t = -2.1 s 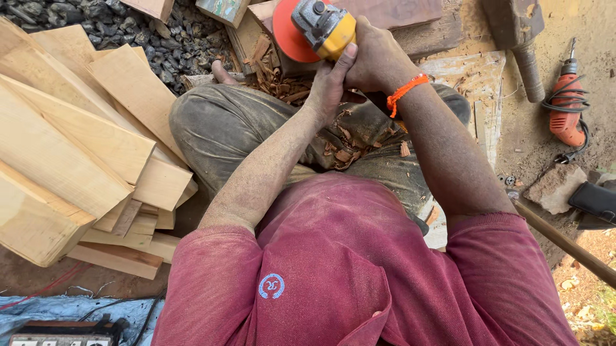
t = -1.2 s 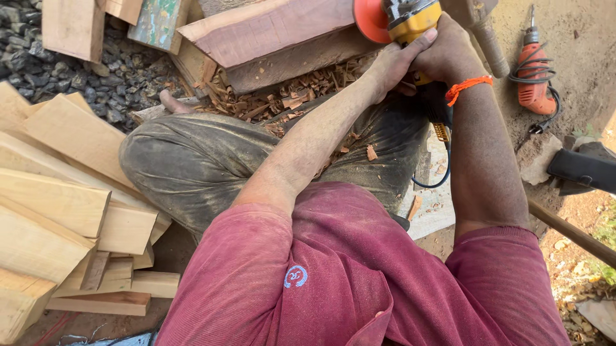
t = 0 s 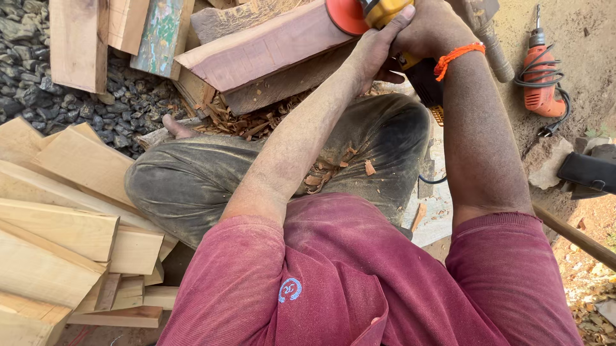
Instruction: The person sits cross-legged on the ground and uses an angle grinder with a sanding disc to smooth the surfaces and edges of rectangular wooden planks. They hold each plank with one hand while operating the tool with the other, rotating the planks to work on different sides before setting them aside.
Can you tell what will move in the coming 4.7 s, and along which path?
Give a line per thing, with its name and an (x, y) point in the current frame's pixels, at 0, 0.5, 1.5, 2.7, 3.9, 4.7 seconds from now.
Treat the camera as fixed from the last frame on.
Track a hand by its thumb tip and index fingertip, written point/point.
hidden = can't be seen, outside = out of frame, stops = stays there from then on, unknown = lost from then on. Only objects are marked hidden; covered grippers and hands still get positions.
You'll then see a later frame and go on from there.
yellow angle grinder with red sanding disc: (391, 15) (423, 38) (342, 106) (309, 87) (336, 92) (491, 46)
left hand: (406, 12)/(411, 41) (433, 41)/(425, 44) (364, 120)/(354, 82) (315, 87)/(316, 56) (359, 104)/(348, 71) (228, 64)/(188, 42)
right hand: (389, 47)/(399, 25) (401, 55)/(414, 20) (345, 151)/(371, 85) (481, 249)/(518, 224) (359, 149)/(380, 77) (461, 80)/(490, 27)

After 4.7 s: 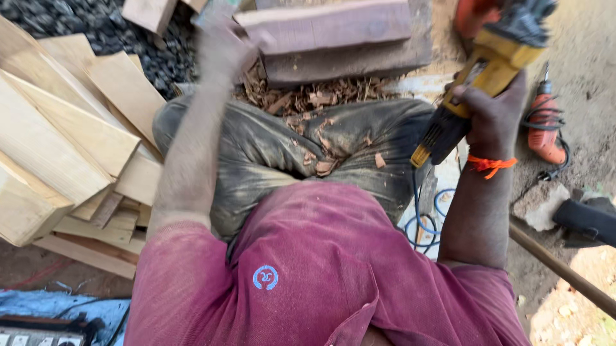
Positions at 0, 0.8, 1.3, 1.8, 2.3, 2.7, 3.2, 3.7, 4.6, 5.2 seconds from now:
yellow angle grinder with red sanding disc: (487, 71) (463, 107) (465, 109) (465, 102) (437, 101) (430, 86) (384, 69) (346, 59) (333, 55) (381, 61)
reddish-brown wooden plank: (325, 26) (349, 66) (351, 75) (357, 61) (326, 40) (317, 41) (296, 33) (264, 32) (339, 33) (291, 30)
left hand: (273, 53)/(247, 29) (277, 87)/(258, 67) (272, 87)/(269, 84) (286, 74)/(276, 66) (279, 59)/(269, 36) (284, 59)/(274, 37) (284, 57)/(274, 30) (286, 57)/(276, 32) (289, 58)/(280, 31) (285, 56)/(276, 27)
right hand: (460, 94)/(488, 58) (473, 117)/(449, 100) (470, 117)/(453, 93) (466, 111)/(455, 87) (420, 114)/(439, 82) (414, 104)/(435, 70) (372, 93)/(387, 50) (343, 85)/(352, 45) (327, 84)/(335, 42) (371, 87)/(385, 46)

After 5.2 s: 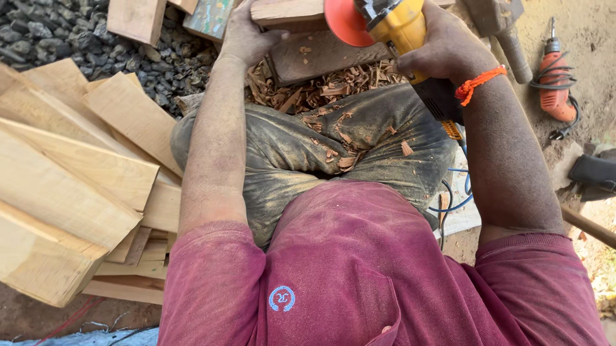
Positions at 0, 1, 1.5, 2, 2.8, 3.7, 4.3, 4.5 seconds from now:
yellow angle grinder with red sanding disc: (406, 35) (434, 28) (438, 22) (484, 32) (502, 22) (499, 13) (404, 10) (443, 18)
reddish-brown wooden plank: (310, 12) (337, 11) (336, 3) (342, 9) (349, 10) (361, 11) (312, 11) (344, 11)
left hand: (287, 38)/(272, 5) (297, 36)/(284, 3) (295, 33)/(283, 4) (293, 36)/(281, 7) (294, 46)/(280, 22) (302, 45)/(290, 15) (301, 39)/(288, 4) (303, 41)/(289, 6)
right hand: (398, 68)/(409, 15) (422, 61)/(438, 14) (429, 58)/(441, 12) (466, 60)/(478, 21) (480, 47)/(493, 21) (476, 38)/(488, 10) (400, 45)/outside (433, 50)/(442, 7)

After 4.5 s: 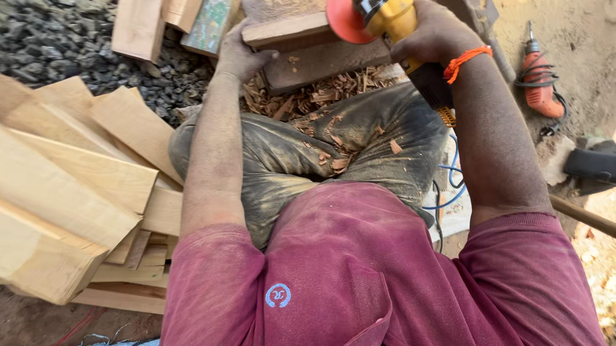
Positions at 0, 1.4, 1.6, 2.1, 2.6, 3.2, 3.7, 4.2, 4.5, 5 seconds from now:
yellow angle grinder with red sanding disc: (402, 27) (368, 39) (327, 37) (409, 31) (467, 39) (328, 32) (414, 29) (476, 39) (486, 59) (483, 55)
reddish-brown wooden plank: (314, 27) (287, 31) (383, 11) (319, 27) (325, 31) (403, 11) (317, 28) (331, 34) (335, 33) (297, 39)
left hand: (277, 56)/(262, 26) (277, 56)/(266, 27) (277, 55)/(267, 24) (278, 56)/(267, 30) (276, 64)/(263, 40) (280, 55)/(268, 22) (278, 58)/(264, 29) (280, 71)/(266, 49) (282, 65)/(270, 55) (346, 101)/(339, 80)
right hand: (396, 57)/(402, 17) (368, 71)/(374, 25) (337, 70)/(337, 25) (402, 64)/(408, 24) (451, 66)/(459, 34) (339, 65)/(344, 33) (406, 61)/(420, 36) (461, 59)/(465, 41) (480, 63)/(473, 50) (487, 63)/(464, 47)

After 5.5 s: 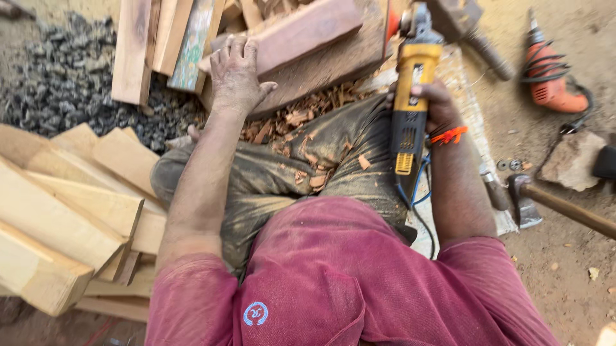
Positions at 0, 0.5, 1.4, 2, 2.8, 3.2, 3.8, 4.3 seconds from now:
yellow angle grinder with red sanding disc: (416, 79) (418, 77) (397, 66) (365, 54) (304, 66) (299, 70) (293, 71) (307, 67)
reddish-brown wooden plank: (287, 38) (277, 40) (281, 34) (283, 49) (232, 67) (231, 68) (229, 71) (231, 61)
left hand: (277, 92)/(254, 42) (252, 69)/(249, 56) (237, 91)/(232, 60) (239, 89)/(234, 64) (238, 88)/(233, 64) (239, 88)/(234, 66) (237, 87)/(234, 64) (237, 81)/(233, 60)
right hand: (415, 90)/(401, 73) (417, 88)/(402, 71) (384, 87)/(387, 48) (353, 79)/(362, 45) (308, 94)/(313, 54) (302, 99)/(306, 58) (292, 99)/(298, 61) (307, 96)/(312, 52)

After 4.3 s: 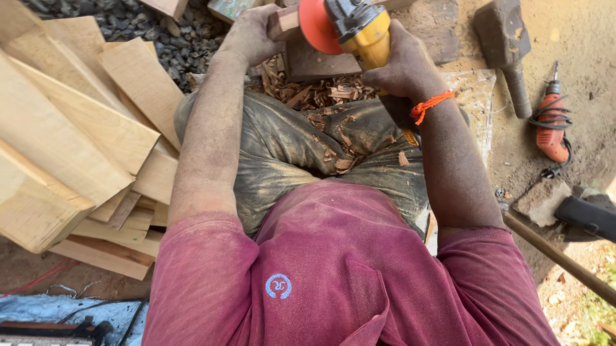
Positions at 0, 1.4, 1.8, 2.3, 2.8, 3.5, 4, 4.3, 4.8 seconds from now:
yellow angle grinder with red sanding disc: (373, 48) (445, 32) (366, 34) (455, 21) (458, 25) (450, 15) (451, 10) (468, 3) (367, 27)
reddish-brown wooden plank: (288, 22) (354, 5) outside outside outside outside outside outside outside
left hand: (285, 46)/(285, 21) (282, 44)/(286, 11) (286, 39)/(288, 9) (282, 43)/(285, 9) (280, 41)/(281, 7) (279, 41)/(282, 6) (281, 41)/(282, 5) (285, 40)/(285, 6) (294, 35)/(293, 10)
right hand: (366, 79)/(381, 34) (425, 55)/(449, 18) (367, 68)/(380, 27) (438, 49)/(460, 12) (445, 51)/(461, 20) (439, 39)/(459, 8) (441, 39)/(461, 6) (447, 28)/outside (370, 63)/(376, 16)

